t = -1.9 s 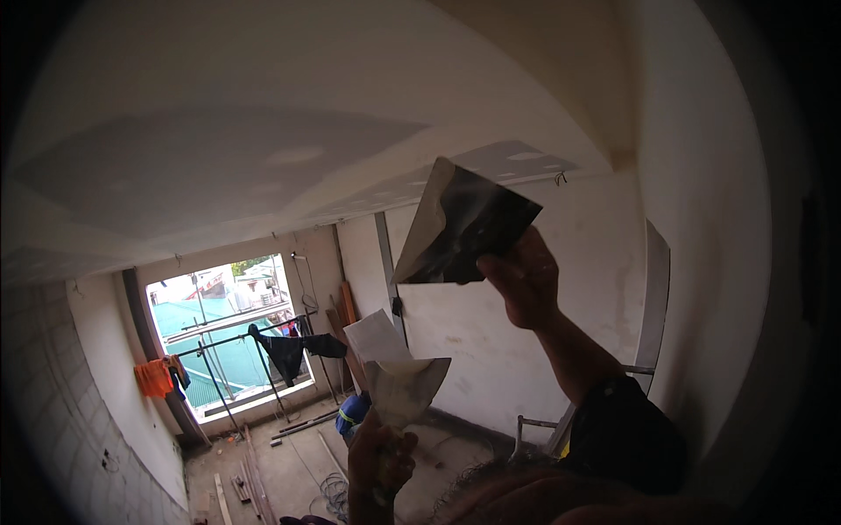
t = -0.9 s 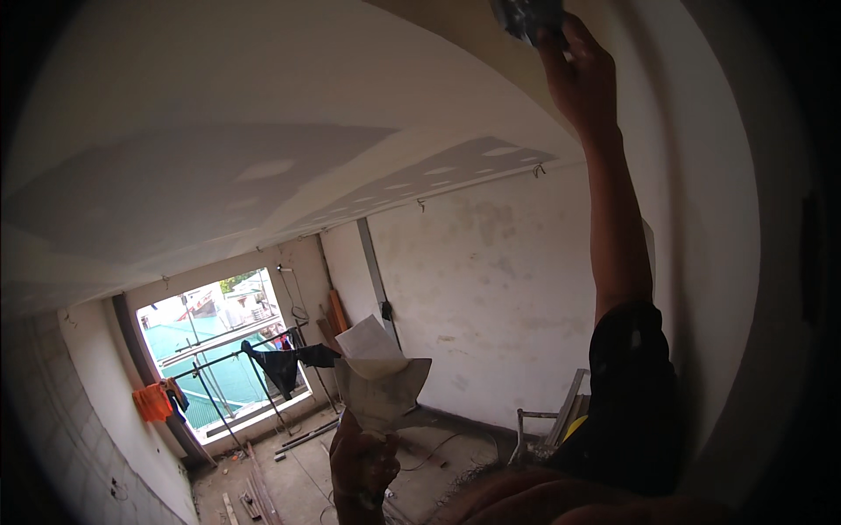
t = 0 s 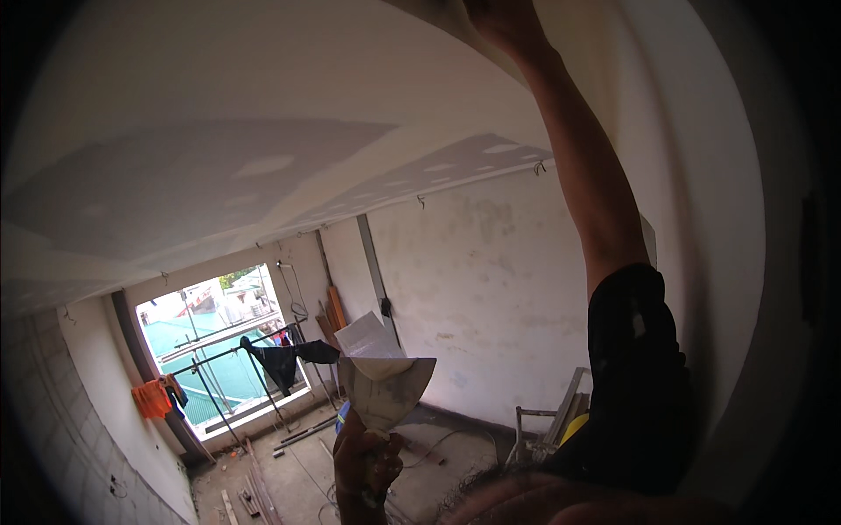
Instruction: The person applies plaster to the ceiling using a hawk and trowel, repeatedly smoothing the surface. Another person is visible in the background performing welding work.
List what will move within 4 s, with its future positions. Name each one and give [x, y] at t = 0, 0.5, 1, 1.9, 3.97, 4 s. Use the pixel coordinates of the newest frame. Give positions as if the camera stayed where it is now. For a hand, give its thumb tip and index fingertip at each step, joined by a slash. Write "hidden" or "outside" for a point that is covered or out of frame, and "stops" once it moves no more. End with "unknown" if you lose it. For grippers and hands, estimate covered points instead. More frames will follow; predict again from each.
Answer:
rectangular steel plastering blade: [440, 10] [433, 15] [424, 28] [421, 348] [450, 423] [450, 422]
wide putty knife with handle: [384, 399] [386, 397] [387, 394] [398, 388] [415, 426] [421, 427]
left hand: [367, 436]/[369, 393] [371, 434]/[370, 390] [370, 432]/[371, 386] [373, 416]/[384, 380] [444, 438]/[433, 425] [446, 440]/[436, 426]
right hand: outside [465, 18]/outside [457, 62]/[440, 35] [449, 346]/[434, 338] [463, 415]/[456, 418] [462, 415]/[456, 419]

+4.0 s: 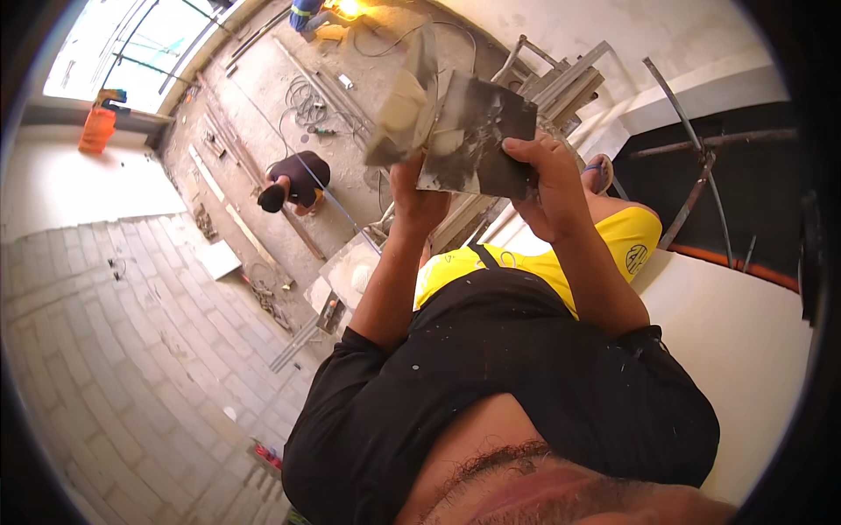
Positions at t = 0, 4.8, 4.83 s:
rectangular steel plastering blade: [480, 138] [652, 119] [656, 114]
wide putty knife with handle: [409, 115] [548, 227] [544, 235]
left hand: [457, 160]/[443, 124] [539, 278]/[541, 256] [534, 287]/[535, 263]
right hand: [513, 141]/[493, 132] [644, 130]/[644, 129] [645, 125]/[644, 125]

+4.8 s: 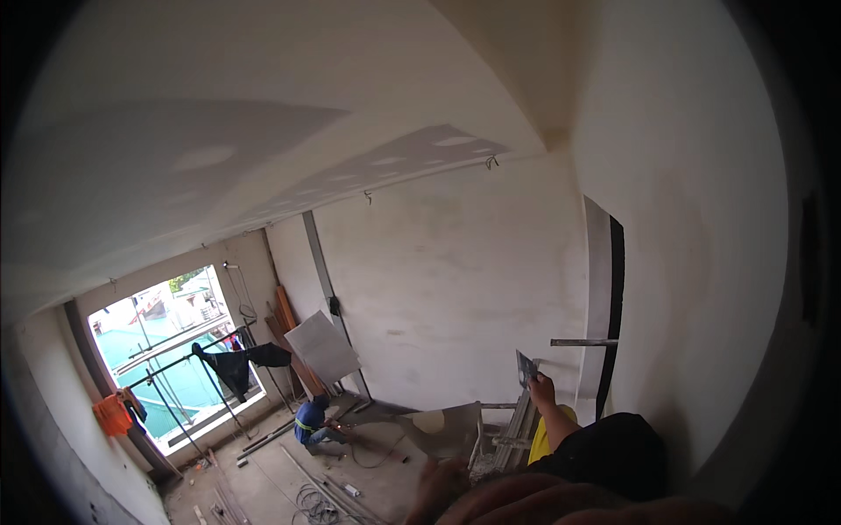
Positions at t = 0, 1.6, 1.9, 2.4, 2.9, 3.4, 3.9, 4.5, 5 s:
rectangular steel plastering blade: [528, 369] [395, 345] [315, 443] [450, 145] outside outside outside [406, 3] [419, 14]
wide putty knife with handle: [444, 436] [239, 391] [242, 412] [310, 412] [339, 421] [346, 422] [351, 419] stops
left hand: [459, 461]/[455, 454] [285, 406]/[287, 407] [272, 427]/[265, 416] [337, 429]/[339, 432] [366, 442]/[366, 441] [372, 441]/[372, 443] [380, 442]/[379, 444] stops
right hand: [527, 380]/[530, 381] [420, 348]/[402, 327] [336, 438]/[315, 419] [464, 178]/[465, 143] outside outside outside [430, 9]/outside [447, 35]/[427, 7]

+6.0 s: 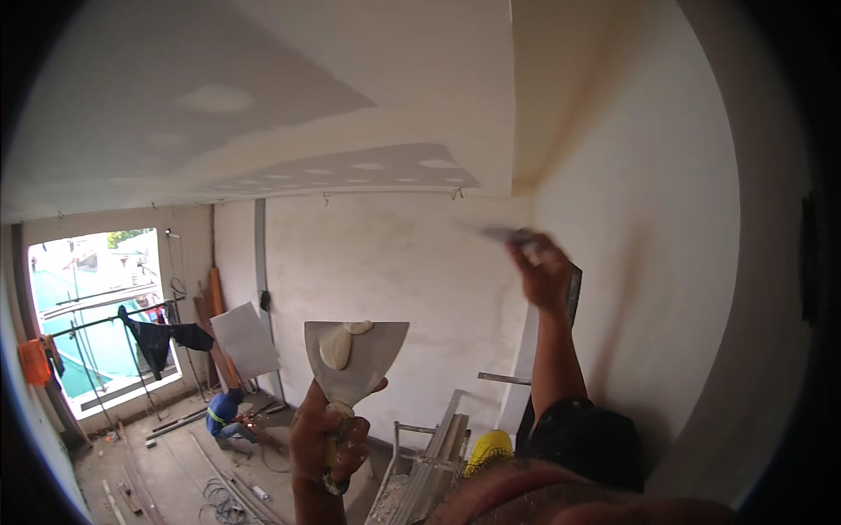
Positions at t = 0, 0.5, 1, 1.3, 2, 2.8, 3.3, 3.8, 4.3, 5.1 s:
rectangular steel plastering blade: [505, 236] outside outside outside [528, 7] [528, 38] [521, 63] [520, 86] [400, 311] [401, 268]
wide putty knife with handle: [351, 369] [372, 358] [374, 357] [374, 356] [373, 358] [373, 363] [377, 364] [377, 365] [364, 361] [198, 340]
left hand: [328, 410]/[341, 358] [349, 392]/[367, 348] [354, 389]/[374, 354] [354, 390]/[374, 355] [352, 388]/[375, 357] [351, 390]/[375, 356] [351, 390]/[377, 359] [352, 392]/[377, 366] [329, 393]/[364, 368] [222, 395]/[203, 353]
right hand: [507, 248]/[507, 239] [563, 12]/[567, 2] outside outside [516, 16]/outside [523, 47]/[521, 27] [524, 73]/[521, 55] [525, 94]/[527, 78] [406, 319]/[400, 307] [418, 280]/[407, 271]

